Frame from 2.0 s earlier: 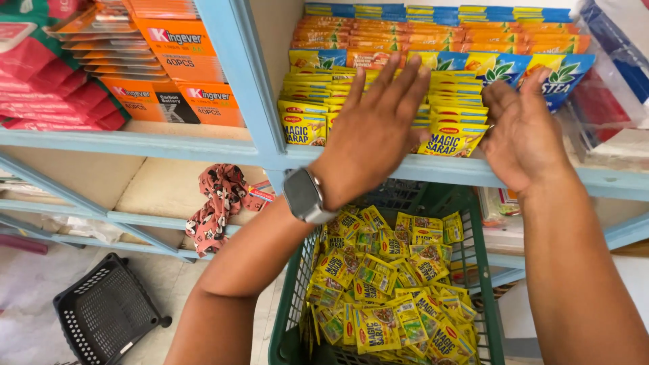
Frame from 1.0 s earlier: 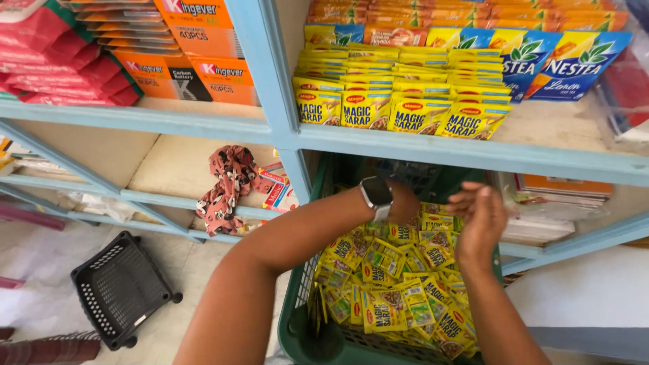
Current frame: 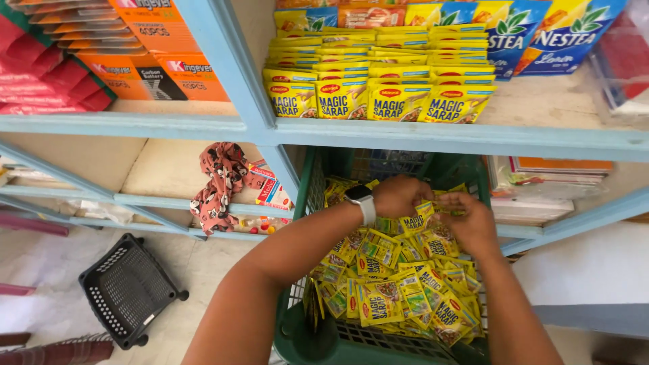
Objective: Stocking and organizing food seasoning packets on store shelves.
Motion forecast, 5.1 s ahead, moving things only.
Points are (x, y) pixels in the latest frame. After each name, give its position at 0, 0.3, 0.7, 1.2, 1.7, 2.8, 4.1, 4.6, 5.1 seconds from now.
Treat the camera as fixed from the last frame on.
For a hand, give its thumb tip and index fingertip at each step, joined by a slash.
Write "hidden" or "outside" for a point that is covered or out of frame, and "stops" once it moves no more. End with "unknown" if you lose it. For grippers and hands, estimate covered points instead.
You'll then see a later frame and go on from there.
yellow Magic Sarap seasoning packet: (416, 219) (426, 222) (581, 100) (522, 50) (522, 51) (577, 26) (550, 50) (565, 27) (479, 208)
left hand: (414, 218)/(430, 199) (428, 218)/(441, 201) (581, 77)/(626, 44) outside (530, 0)/outside (555, 22)/outside (524, 39)/(527, 7) (560, 27)/outside (448, 245)/(483, 238)
right hand: (437, 216)/(446, 198) (446, 227)/(447, 220) (590, 121)/(615, 100) (531, 66)/(552, 58) (531, 74)/(548, 61) (562, 48)/(572, 29) (561, 47)/(572, 43) (565, 48)/(603, 8) (499, 234)/(504, 201)

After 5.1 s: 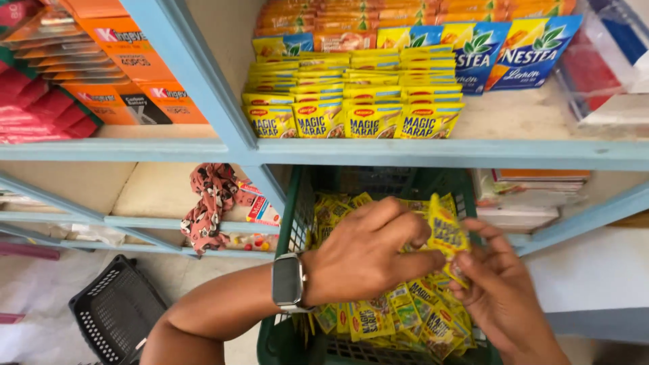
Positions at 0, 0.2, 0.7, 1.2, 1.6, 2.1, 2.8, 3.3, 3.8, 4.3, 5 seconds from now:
yellow Magic Sarap seasoning packet: (446, 233) (407, 263) (394, 266) (402, 256) (399, 253) (402, 262) (397, 279) (400, 298) (410, 269) (424, 252) (412, 231)
left hand: (414, 270)/(443, 262) (404, 252)/(399, 247) (389, 256)/(387, 235) (388, 259)/(392, 246) (385, 257)/(389, 246) (383, 260)/(392, 246) (394, 265)/(403, 254) (390, 273)/(402, 258) (380, 274)/(389, 267) (398, 278)/(395, 264) (396, 257)/(391, 253)
right hand: (470, 257)/(474, 225) (459, 261)/(445, 247) (417, 268)/(426, 261) (416, 265)/(419, 251) (417, 257)/(414, 246) (419, 261)/(419, 257) (416, 279)/(420, 266) (426, 283)/(431, 265) (444, 250)/(407, 253) (432, 264)/(430, 255) (420, 269)/(438, 249)

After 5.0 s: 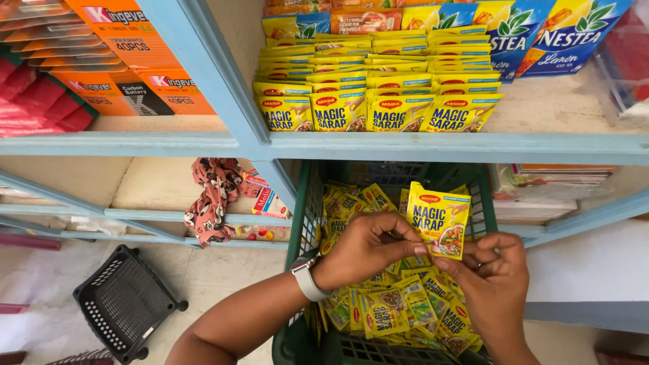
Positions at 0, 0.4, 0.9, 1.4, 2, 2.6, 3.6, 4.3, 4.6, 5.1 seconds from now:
yellow Magic Sarap seasoning packet: (437, 220) (444, 227) (455, 237) (456, 243) (468, 229) (565, 51) (523, 61) (535, 58) stops
left hand: (421, 250)/(415, 245) (421, 260)/(420, 256) (425, 258)/(416, 251) (425, 258)/(414, 252) (430, 255)/(427, 247) outside outside (567, 5)/outside outside outside
right hand: (444, 259)/(465, 239) (457, 268)/(460, 262) (455, 267)/(462, 264) (459, 268)/(480, 258) (477, 253)/(481, 240) (563, 67)/(573, 50) (530, 74)/(544, 60) (531, 77)/(557, 66) (535, 75)/(552, 64) (531, 73)/(564, 63)

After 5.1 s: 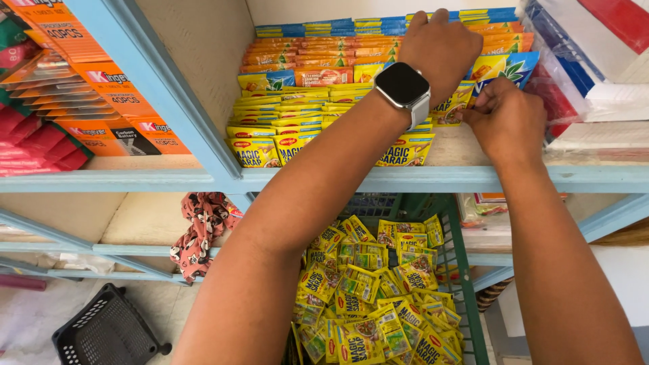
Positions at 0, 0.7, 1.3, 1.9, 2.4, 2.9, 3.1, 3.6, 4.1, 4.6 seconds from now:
yellow Magic Sarap seasoning packet: hidden hidden (388, 240) (422, 244) (493, 117) (460, 104) stops
left hand: (460, 56)/(461, 52) (373, 265)/(383, 259) (384, 241)/(386, 230) (405, 245)/(401, 244) (475, 88)/(483, 71) (457, 57)/(456, 57) (462, 53)/(458, 54) (447, 60)/(449, 59) (446, 58)/(450, 54) (443, 71)/(444, 63)
right hand: (460, 114)/(483, 106) (404, 255)/(411, 248) (394, 273)/(387, 250) (439, 249)/(443, 245) (499, 126)/(507, 122) (467, 120)/(480, 111) (465, 123)/(478, 112) (460, 125)/(473, 114) (463, 117)/(473, 113) (467, 117)/(481, 110)

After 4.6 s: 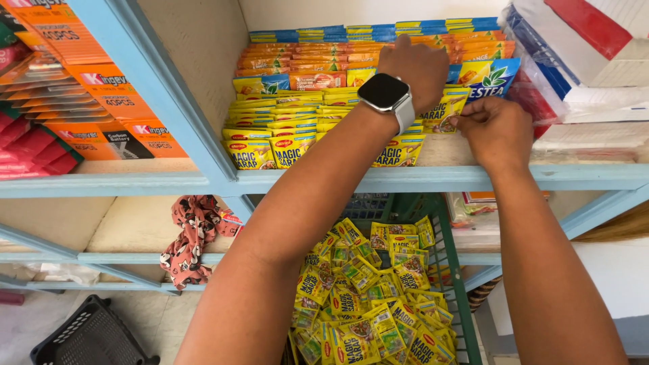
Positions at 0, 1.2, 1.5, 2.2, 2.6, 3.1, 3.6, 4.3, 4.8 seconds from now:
yellow Magic Sarap seasoning packet: hidden hidden hidden hidden (383, 253) (413, 248) (510, 186) (450, 113) (450, 111)
left hand: (431, 77)/(432, 70) (430, 78)/(431, 75) (442, 69)/(445, 62) (371, 296)/(346, 282) (371, 250)/(368, 245) (395, 247)/(393, 229) (464, 203)/(473, 171) (450, 73)/(449, 69) (447, 72)/(448, 70)
right hand: (454, 121)/(467, 115) (469, 117)/(475, 111) (439, 206)/(442, 204) (388, 273)/(387, 263) (412, 260)/(414, 247) (421, 257)/(417, 252) (514, 206)/(523, 197) (460, 128)/(466, 121) (457, 130)/(464, 121)

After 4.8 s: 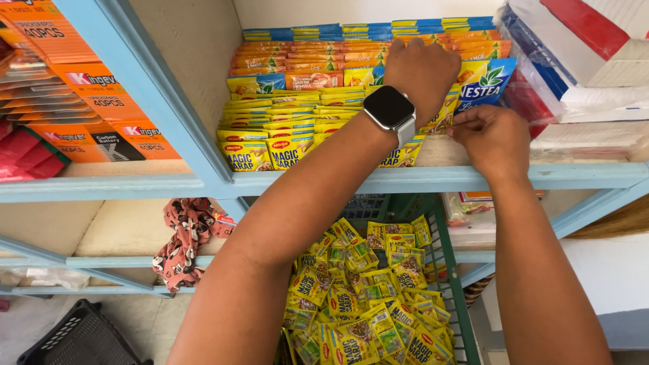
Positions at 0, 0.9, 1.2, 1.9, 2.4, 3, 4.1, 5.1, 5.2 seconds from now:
yellow Magic Sarap seasoning packet: hidden hidden hidden hidden hidden (386, 239) (488, 214) (446, 121) (444, 122)
left hand: (440, 74)/(441, 71) (452, 115)/(455, 111) (395, 306)/(391, 292) (347, 253)/(348, 243) (366, 261)/(362, 256) (378, 242)/(375, 234) (459, 211)/(468, 203) (452, 72)/(452, 69) (451, 68)/(449, 65)
right hand: (451, 131)/(458, 122) (476, 122)/(477, 120) (465, 198)/(472, 196) (367, 280)/(366, 267) (369, 290)/(374, 285) (388, 254)/(395, 245) (501, 223)/(509, 222) (448, 140)/(467, 129) (446, 141)/(466, 130)

